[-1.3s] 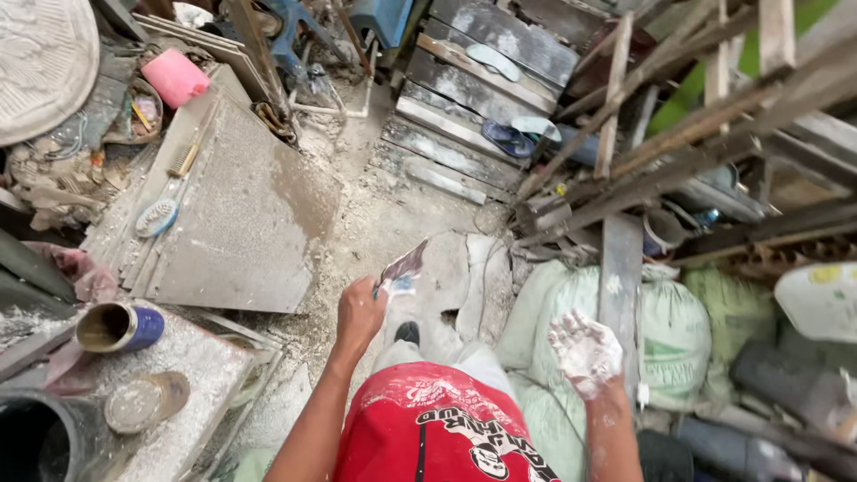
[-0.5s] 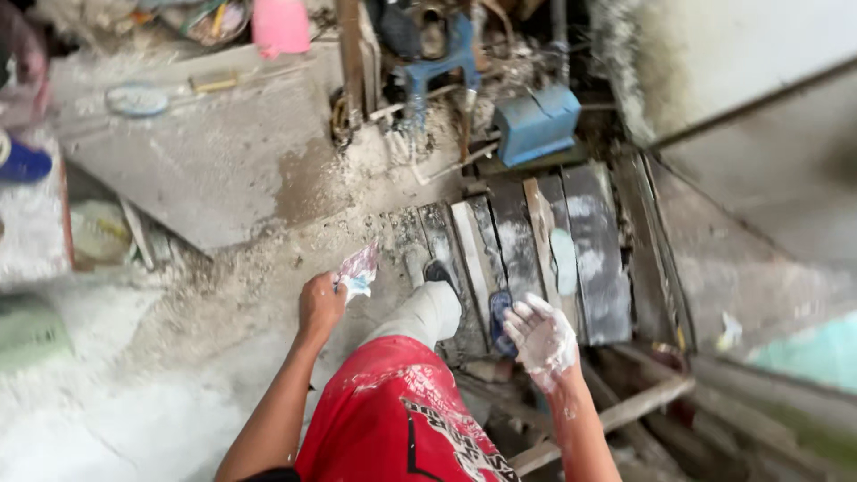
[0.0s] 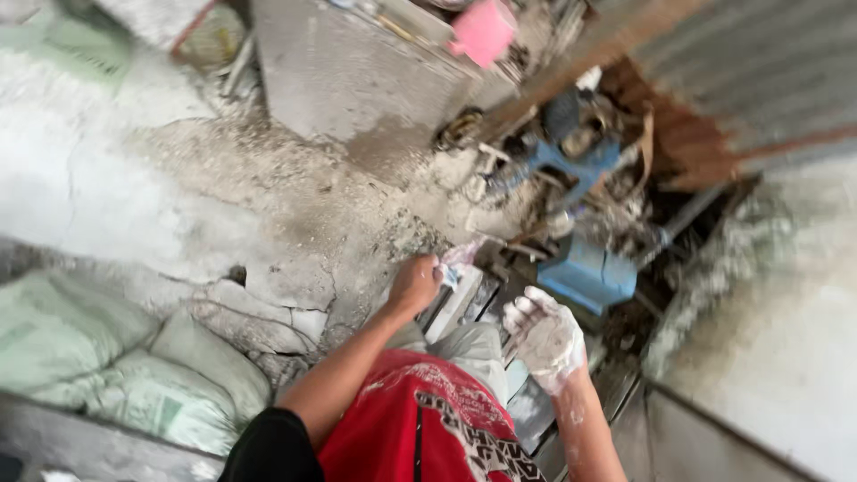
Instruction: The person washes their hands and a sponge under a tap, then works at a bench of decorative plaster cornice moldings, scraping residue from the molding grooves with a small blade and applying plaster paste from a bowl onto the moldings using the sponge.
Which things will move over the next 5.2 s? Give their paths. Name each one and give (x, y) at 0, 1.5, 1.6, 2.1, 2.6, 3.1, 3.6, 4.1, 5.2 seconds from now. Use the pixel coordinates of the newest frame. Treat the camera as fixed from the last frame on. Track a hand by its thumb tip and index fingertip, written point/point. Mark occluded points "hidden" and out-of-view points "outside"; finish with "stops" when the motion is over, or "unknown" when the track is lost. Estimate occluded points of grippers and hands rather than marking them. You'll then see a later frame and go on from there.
large maroon plastic scraper: (461, 253) (407, 213) (400, 208) stops
small blue plastic scraper: (449, 274) (408, 222) (402, 219) (390, 217) stops
left hand: (440, 271)/(433, 272) (391, 216)/(385, 216) (386, 207)/(380, 208) (436, 183)/(442, 182) (474, 182)/(477, 184) (473, 179)/(477, 182) (474, 179)/(478, 181) (466, 183)/(469, 180) (476, 175)/(471, 173)
right hand: (544, 301)/(531, 295) (428, 175)/(432, 172) (426, 161)/(429, 160) (469, 159)/(456, 167) (470, 167)/(459, 170) (471, 171)/(460, 173) (459, 189)/(455, 193) (450, 179)/(448, 187) (467, 186)/(459, 190)

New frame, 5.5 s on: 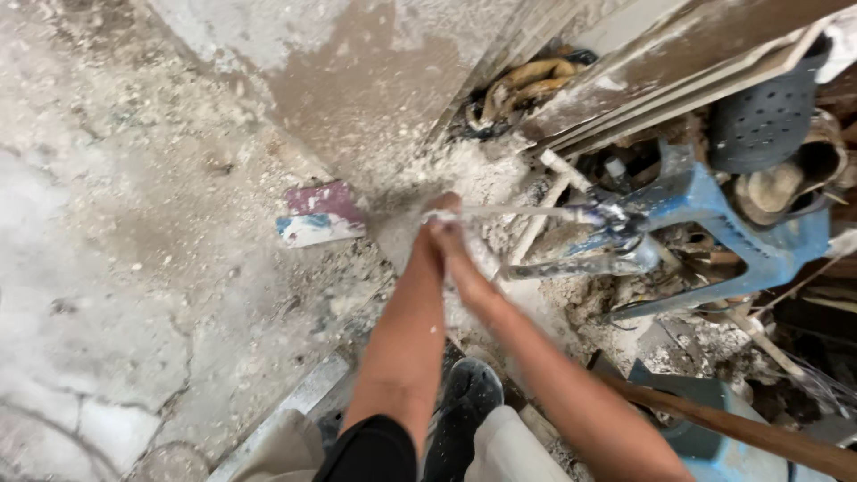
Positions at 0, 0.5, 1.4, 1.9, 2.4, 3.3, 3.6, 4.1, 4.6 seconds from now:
left hand: (470, 187)/(457, 179) (471, 209)/(458, 196) (502, 201)/(454, 181) (502, 166)/(499, 177) (490, 168)/(493, 180) (564, 251)/(488, 201) (544, 256)/(463, 230) (446, 176)/(479, 165) (456, 195)/(478, 175)
right hand: (442, 235)/(445, 223) (446, 188)/(442, 192) (441, 178)/(451, 197) (482, 189)/(481, 180) (429, 315)/(407, 274) (447, 152)/(453, 170) (442, 184)/(445, 176) (507, 179)/(484, 194) (506, 172)/(487, 188)

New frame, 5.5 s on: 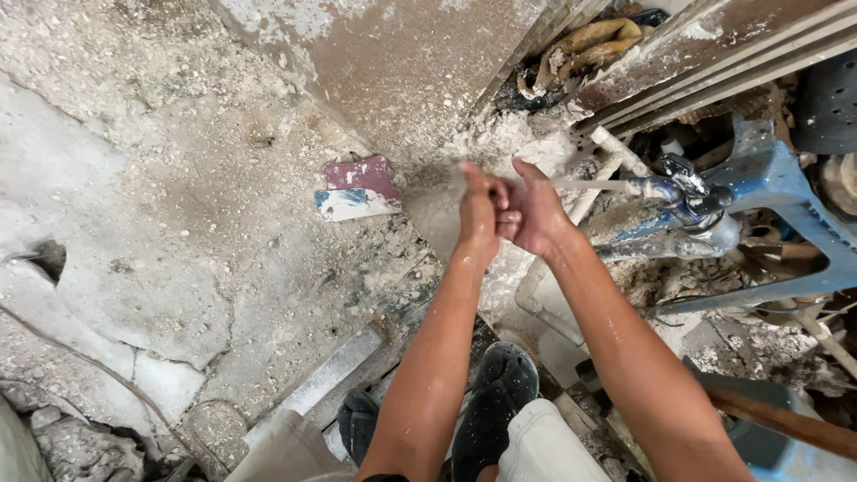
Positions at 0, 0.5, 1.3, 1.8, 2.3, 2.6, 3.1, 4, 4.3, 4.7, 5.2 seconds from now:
small blue plastic scraper: (344, 202) (344, 202) (344, 202) (352, 208) (487, 205) (495, 181) (488, 195) (499, 199) (503, 197) (501, 210) (511, 189)
left hand: (492, 168)/(509, 186) (523, 174)/(524, 158) (339, 218)/(338, 182) (340, 227)/(325, 213) (461, 223)/(468, 189) (491, 195)/(458, 176) (478, 180)/(488, 183) (478, 171)/(499, 178) (504, 183)/(512, 180) (478, 170)/(503, 189) (496, 193)/(483, 174)
right hand: (518, 159)/(490, 188) (522, 161)/(507, 179) (493, 205)/(486, 195) (496, 210)/(485, 206) (488, 215)/(492, 206) (503, 207)/(506, 204) (490, 219)/(494, 221) (494, 207)/(495, 210) (499, 204)/(496, 215) (487, 218)/(486, 222) (508, 195)/(492, 198)

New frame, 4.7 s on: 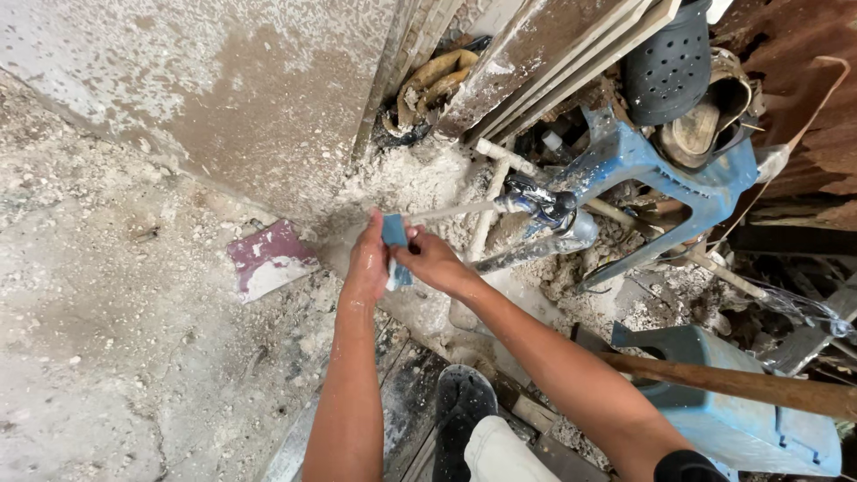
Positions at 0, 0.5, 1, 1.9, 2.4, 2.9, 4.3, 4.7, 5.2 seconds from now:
large maroon plastic scraper: (272, 258) (272, 258) (272, 258) (272, 258) (272, 258) (272, 258) (288, 257) (284, 288) (375, 254)
small blue plastic scraper: (396, 246) (403, 223) (393, 236) (393, 229) (385, 247) hidden (406, 275) (395, 275) (402, 221)
left hand: (372, 209)/(404, 219) (396, 226)/(381, 210) (353, 220)/(371, 219) (387, 227)/(382, 220) (360, 214)/(377, 205) (415, 229)/(405, 205) (286, 258)/(258, 220) (298, 281)/(302, 263) (369, 248)/(374, 243)
right hand: (395, 252)/(396, 256) (410, 223)/(397, 230) (392, 244)/(382, 250) (400, 237)/(387, 238) (394, 272)/(388, 226) (412, 207)/(401, 196) (396, 267)/(394, 242) (384, 264)/(379, 259) (413, 229)/(413, 209)

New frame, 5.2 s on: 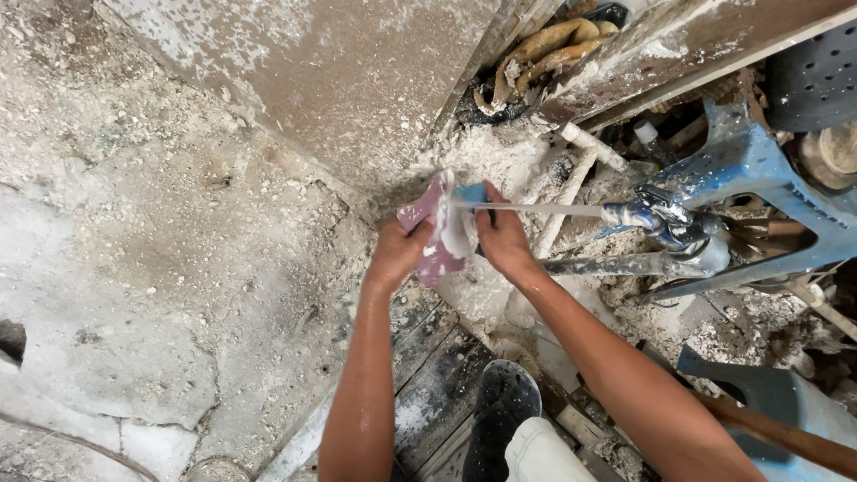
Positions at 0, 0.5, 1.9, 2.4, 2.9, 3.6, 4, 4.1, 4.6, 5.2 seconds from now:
large maroon plastic scraper: (437, 230) (446, 223) (466, 225) (459, 216) (453, 205) (452, 203) (473, 205) (456, 199) (441, 199) (429, 196)
small blue plastic scraper: (470, 199) (497, 178) (457, 188) (456, 180) (467, 185) (471, 178) (491, 173) (481, 179) (479, 185) (472, 191)
left hand: (433, 224)/(438, 219) (436, 232)/(426, 223) (477, 234)/(468, 201) (474, 236)/(464, 204) (468, 224)/(455, 194) (461, 223)/(449, 194) (466, 222)/(457, 192) (461, 220)/(454, 190) (427, 208)/(428, 183) (412, 202)/(418, 184)
right hand: (480, 210)/(483, 189) (502, 188)/(500, 172) (468, 201)/(470, 198) (464, 191)/(469, 189) (477, 197)/(480, 200) (480, 192)/(481, 182) (489, 189)/(488, 190) (490, 192)/(488, 192) (489, 196)/(485, 205) (479, 203)/(478, 200)

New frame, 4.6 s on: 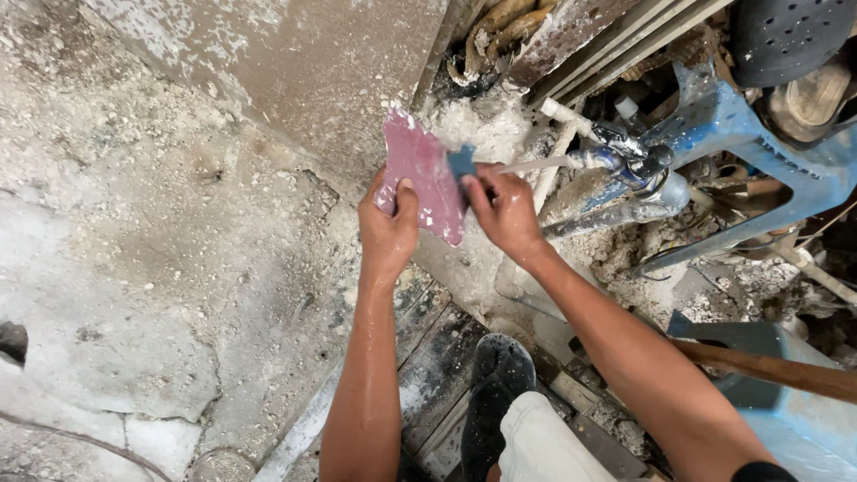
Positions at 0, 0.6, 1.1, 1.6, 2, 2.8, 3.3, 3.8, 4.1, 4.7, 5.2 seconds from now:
large maroon plastic scraper: (420, 175) (408, 172) (410, 178) (417, 166) (423, 188) (447, 203) (482, 191) (452, 216) (438, 193) (457, 187) (447, 204)
small blue plastic scraper: (461, 165) (454, 170) (456, 169) (482, 165) (485, 173) (481, 156) (407, 171) (462, 161) (458, 175) (437, 191) (482, 182)
left hand: (409, 187)/(409, 164) (393, 182)/(398, 164) (389, 185)/(397, 171) (418, 196)/(417, 161) (476, 241)/(461, 188) (438, 199)/(443, 203) (424, 195)/(437, 179) (435, 211)/(433, 182) (434, 192)/(434, 168) (420, 183)/(431, 175) (418, 180)/(421, 177)
right hand: (470, 175)/(468, 185) (461, 181)/(461, 180) (458, 183)/(468, 191) (479, 156)/(485, 167) (483, 156)/(490, 169) (480, 164)/(489, 173) (414, 181)/(427, 186) (462, 169)/(472, 180) (460, 191)/(460, 200) (445, 209)/(449, 212) (478, 173)/(483, 177)

